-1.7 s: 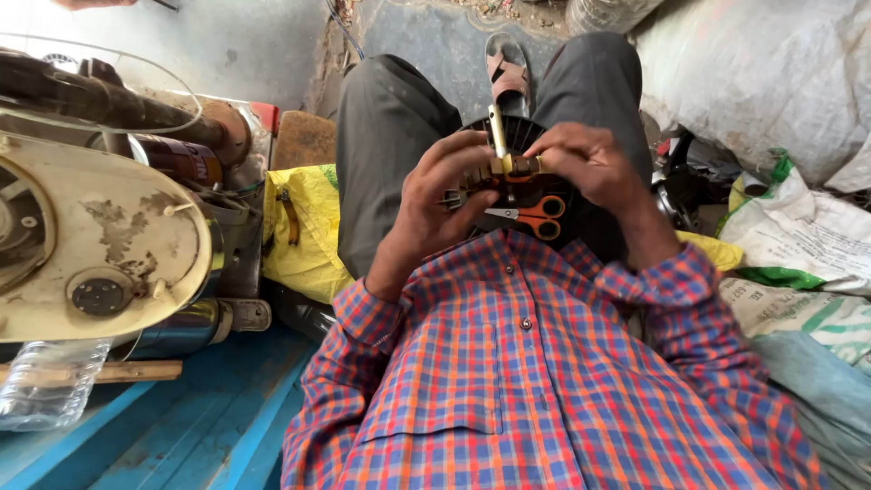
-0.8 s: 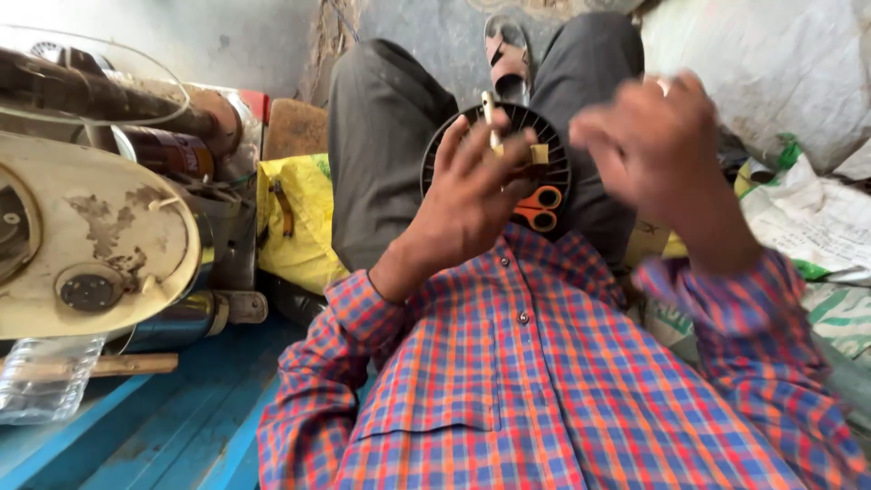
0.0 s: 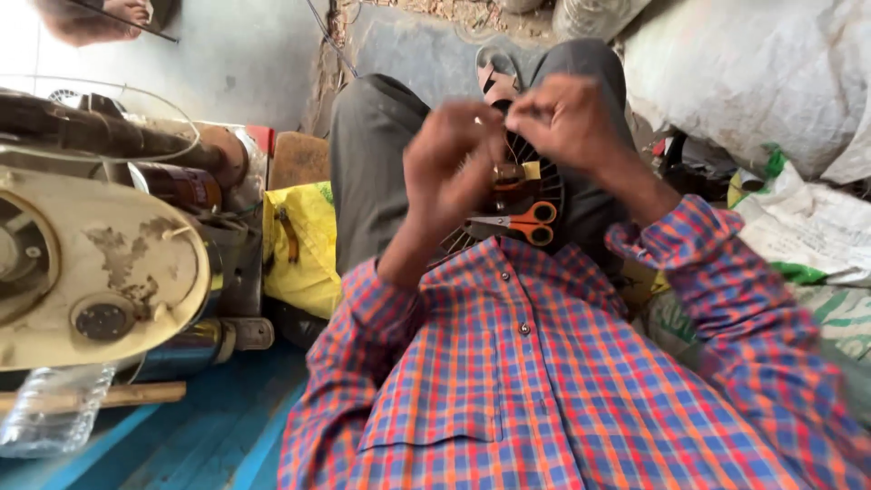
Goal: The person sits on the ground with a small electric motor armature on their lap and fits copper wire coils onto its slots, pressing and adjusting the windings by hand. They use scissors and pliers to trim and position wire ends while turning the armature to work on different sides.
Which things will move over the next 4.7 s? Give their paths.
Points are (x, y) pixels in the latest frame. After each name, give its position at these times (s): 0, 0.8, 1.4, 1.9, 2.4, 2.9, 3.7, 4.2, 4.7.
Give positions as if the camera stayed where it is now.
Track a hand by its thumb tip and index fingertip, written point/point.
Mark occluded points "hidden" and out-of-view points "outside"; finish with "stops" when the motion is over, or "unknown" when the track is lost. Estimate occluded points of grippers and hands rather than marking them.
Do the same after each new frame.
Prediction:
small motor armature with copper windings and shaft: (504, 173) (480, 178) (480, 176) (500, 178) (508, 171) (515, 168) (496, 172) (505, 169) (515, 171)
left hand: (497, 148)/(495, 140) (493, 161)/(495, 150) (492, 161)/(494, 154) (512, 133)/(505, 116) (497, 131)/(497, 121) (515, 191)/(526, 176) (505, 128)/(497, 113) (495, 138)/(492, 134) (505, 193)/(523, 178)
right hand: (510, 111)/(514, 104) (501, 185)/(517, 185) (499, 190)/(526, 191) (525, 107)/(530, 107) (521, 98)/(526, 95) (526, 134)/(528, 123) (499, 118)/(510, 111) (513, 107)/(521, 96) (531, 137)/(538, 129)

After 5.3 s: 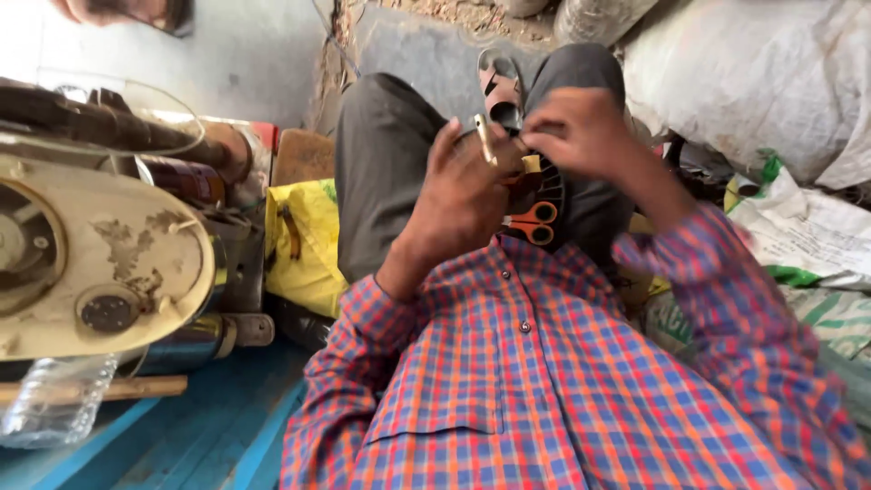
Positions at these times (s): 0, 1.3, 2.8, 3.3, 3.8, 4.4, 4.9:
small motor armature with copper windings and shaft: (512, 167) (501, 167) (510, 167) (505, 163) (502, 154) (501, 155) (491, 161)
left hand: (500, 189)/(502, 185) (498, 198)/(497, 192) (508, 163)/(506, 163) (507, 197)/(522, 163) (488, 160)/(500, 146) (488, 152)/(502, 138) (482, 152)/(489, 145)
right hand: (526, 139)/(530, 129) (527, 161)/(527, 154) (512, 115)/(519, 108) (533, 133)/(539, 126) (536, 206)/(537, 201) (537, 191)/(542, 188) (521, 194)/(518, 203)

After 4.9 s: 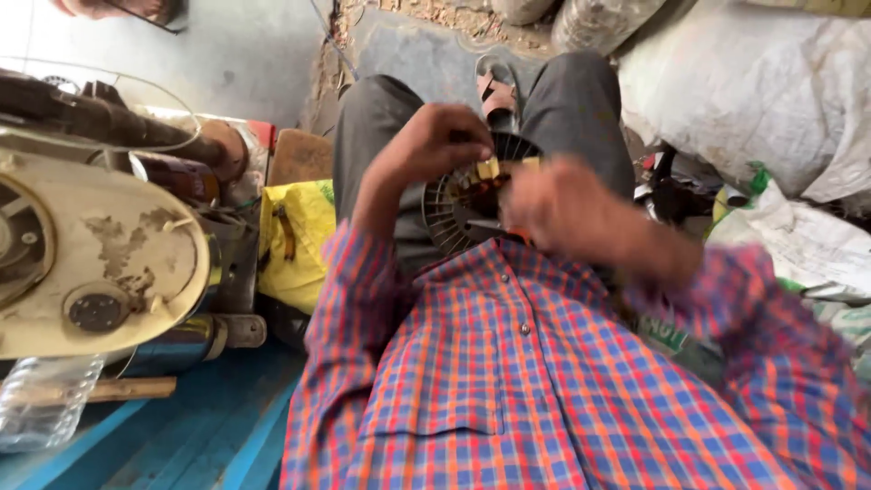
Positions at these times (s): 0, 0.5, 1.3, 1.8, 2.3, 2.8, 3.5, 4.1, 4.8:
small motor armature with copper windings and shaft: (495, 171) (508, 176) (506, 171) (511, 175) (508, 178) (499, 178) (503, 172) (503, 175) (516, 188)
left hand: (487, 162)/(494, 155) (510, 216)/(512, 202) (493, 130)/(491, 123) (508, 196)/(506, 199) (523, 202)/(525, 165) (493, 165)/(494, 159) (491, 165)/(494, 153) (496, 196)/(492, 148) (512, 203)/(508, 191)
right hand: (524, 205)/(522, 214) (531, 155)/(531, 145) (515, 106)/(525, 100) (533, 146)/(536, 137) (546, 189)/(556, 187) (526, 218)/(535, 224) (527, 229)/(525, 226) (510, 152)/(517, 140) (533, 200)/(545, 191)

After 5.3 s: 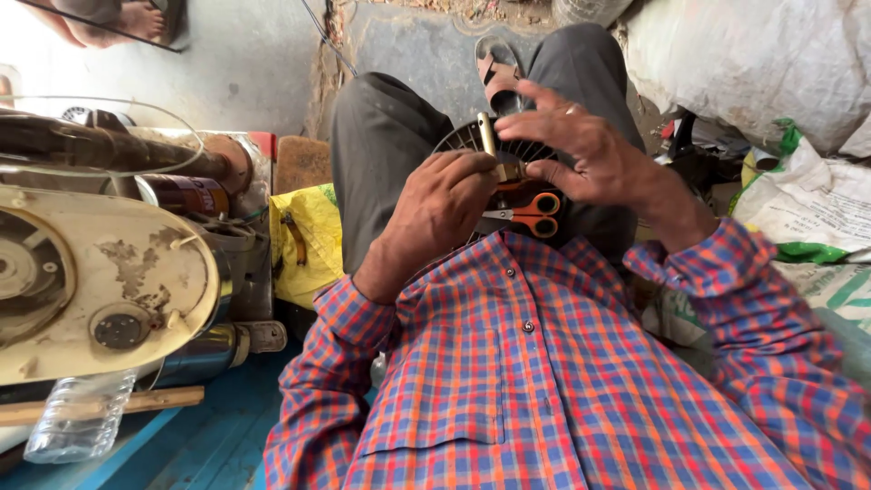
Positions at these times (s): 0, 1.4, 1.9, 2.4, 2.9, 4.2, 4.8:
small motor armature with copper windings and shaft: (501, 170) (498, 182) (495, 176) (510, 171) (505, 167) (493, 172) (502, 189)
left hand: (492, 192)/(495, 176) (479, 166)/(486, 156) (505, 116)/(494, 101) (505, 156)/(505, 152) (509, 197)/(524, 181) (473, 145)/(473, 136) (489, 212)/(489, 201)
right hand: (519, 173)/(505, 138) (535, 222)/(534, 223) (491, 119)/(506, 113) (512, 115)/(516, 110) (533, 139)/(538, 135) (518, 235)/(520, 232) (531, 142)/(536, 123)

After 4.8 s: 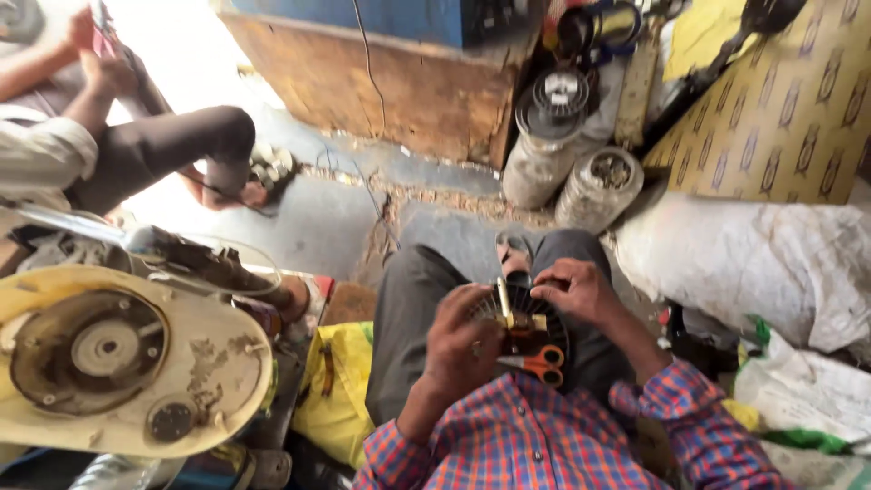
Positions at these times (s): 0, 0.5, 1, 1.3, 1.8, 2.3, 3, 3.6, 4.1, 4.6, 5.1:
left hand: (502, 335)/(502, 326) (438, 257)/(444, 256) (462, 272)/(463, 268) stops
right hand: (535, 292)/(539, 279) (538, 264)/(554, 229) (561, 269)/(584, 238) (565, 270)/(588, 240) (545, 266)/(563, 233) stops

